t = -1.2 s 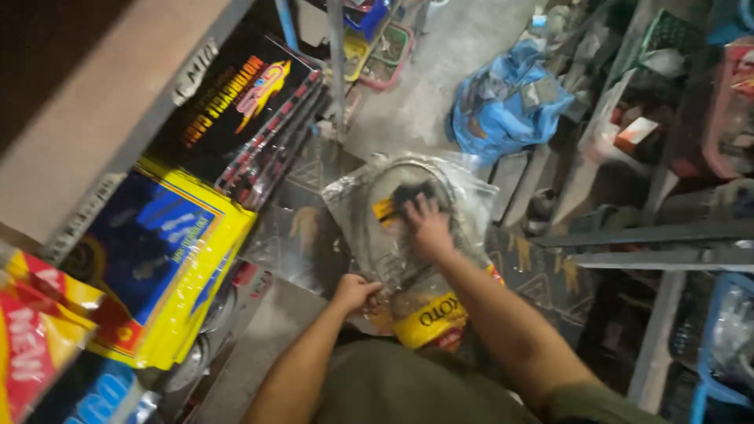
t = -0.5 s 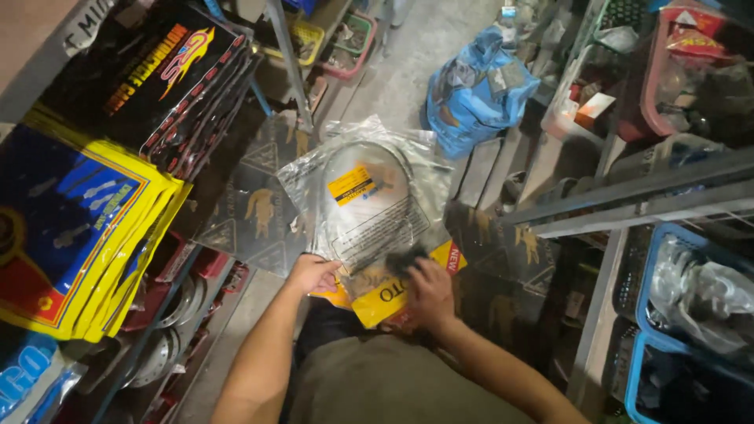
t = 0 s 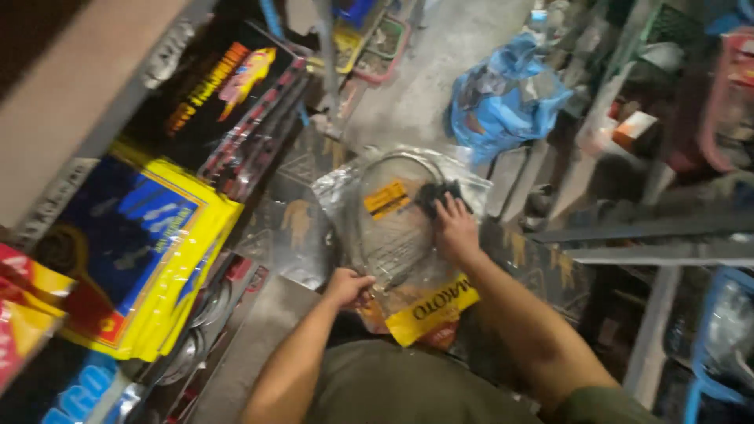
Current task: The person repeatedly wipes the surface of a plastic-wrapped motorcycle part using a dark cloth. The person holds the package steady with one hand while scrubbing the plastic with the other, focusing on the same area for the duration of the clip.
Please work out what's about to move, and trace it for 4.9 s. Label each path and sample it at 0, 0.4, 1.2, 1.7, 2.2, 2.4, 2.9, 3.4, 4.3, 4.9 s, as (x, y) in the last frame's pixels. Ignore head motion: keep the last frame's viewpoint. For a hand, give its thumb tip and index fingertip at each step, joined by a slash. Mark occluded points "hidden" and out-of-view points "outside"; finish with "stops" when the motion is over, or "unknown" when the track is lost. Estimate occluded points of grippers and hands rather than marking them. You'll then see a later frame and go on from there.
dark cloth: (439, 197) (390, 152) (409, 179) (423, 297) (443, 268) (436, 225) (378, 168) (371, 161) (408, 265) (431, 236)
left hand: (373, 281)/(366, 290) (377, 285)/(376, 289) (367, 282)/(350, 267) (380, 283)/(365, 244) (379, 286)/(358, 242) (378, 292)/(357, 245) (371, 260)/(364, 256) (383, 267)/(372, 263) (366, 264)/(358, 238) (378, 281)/(360, 237)
right hand: (441, 230)/(436, 202) (390, 187)/(383, 159) (409, 213)/(399, 184) (422, 323)/(415, 310) (446, 283)/(446, 273) (435, 242)/(435, 225) (380, 211)/(368, 173) (368, 193)/(359, 172) (408, 296)/(402, 267) (432, 258)/(424, 238)

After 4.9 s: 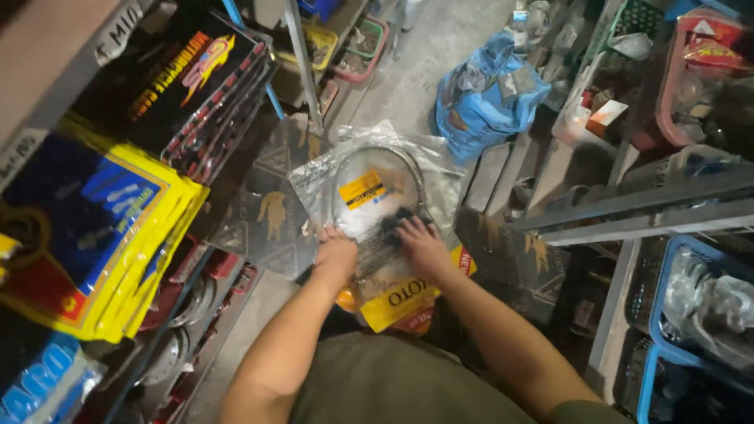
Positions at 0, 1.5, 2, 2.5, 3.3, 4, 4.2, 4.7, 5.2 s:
dark cloth: (404, 226) (371, 257) (411, 270) (415, 208) (330, 195) (372, 259) (398, 227) (377, 159) (337, 222)
left hand: (354, 273)/(335, 231) (345, 272)/(338, 231) (361, 273)/(337, 235) (361, 275)/(335, 229) (333, 259)/(322, 227) (351, 276)/(326, 229) (350, 275)/(325, 230) (342, 278)/(324, 229) (334, 261)/(319, 227)
right hand: (406, 248)/(397, 229) (368, 285)/(359, 271) (413, 296)/(405, 277) (413, 230)/(410, 211) (325, 225)/(323, 198) (380, 277)/(373, 264) (398, 247)/(389, 232) (374, 203)/(369, 165) (333, 257)/(321, 231)

